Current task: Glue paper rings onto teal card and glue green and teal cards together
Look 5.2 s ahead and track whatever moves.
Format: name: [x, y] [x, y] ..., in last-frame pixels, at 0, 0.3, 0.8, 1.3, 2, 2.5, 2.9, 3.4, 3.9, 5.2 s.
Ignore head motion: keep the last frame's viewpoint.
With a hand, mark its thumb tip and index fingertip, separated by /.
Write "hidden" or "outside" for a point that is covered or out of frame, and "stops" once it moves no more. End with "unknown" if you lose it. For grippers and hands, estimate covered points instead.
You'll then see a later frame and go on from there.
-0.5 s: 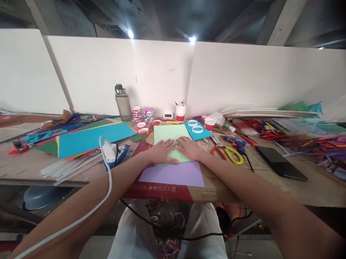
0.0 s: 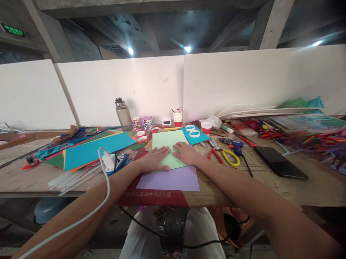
blue hot glue gun: [235, 145] [235, 145] [235, 145] [235, 145] [235, 145] [235, 145] [235, 145] [235, 145] [235, 145] [240, 139]
left hand: [170, 170]/[171, 151] [176, 155]/[173, 147] [181, 162]/[176, 146] [181, 164]/[175, 148] [179, 166]/[174, 150] [175, 158]/[174, 144] [175, 165]/[178, 156] [175, 170]/[180, 159] [172, 161]/[173, 163] [172, 160]/[171, 162]
right hand: [172, 153]/[173, 148] [176, 147]/[175, 145] [171, 150]/[171, 142] [175, 156]/[174, 146] [175, 155]/[172, 143] [180, 154]/[176, 144] [186, 171]/[180, 158] [185, 165]/[180, 158] [185, 160]/[184, 160] [235, 142]/[237, 144]

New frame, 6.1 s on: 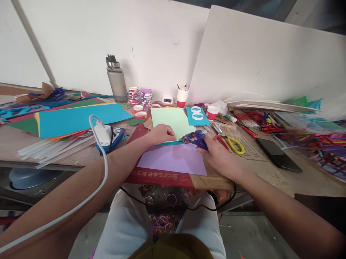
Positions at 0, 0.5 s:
blue hot glue gun: [196, 138] [214, 137]
right hand: [200, 148]/[199, 143] [216, 146]/[216, 141]

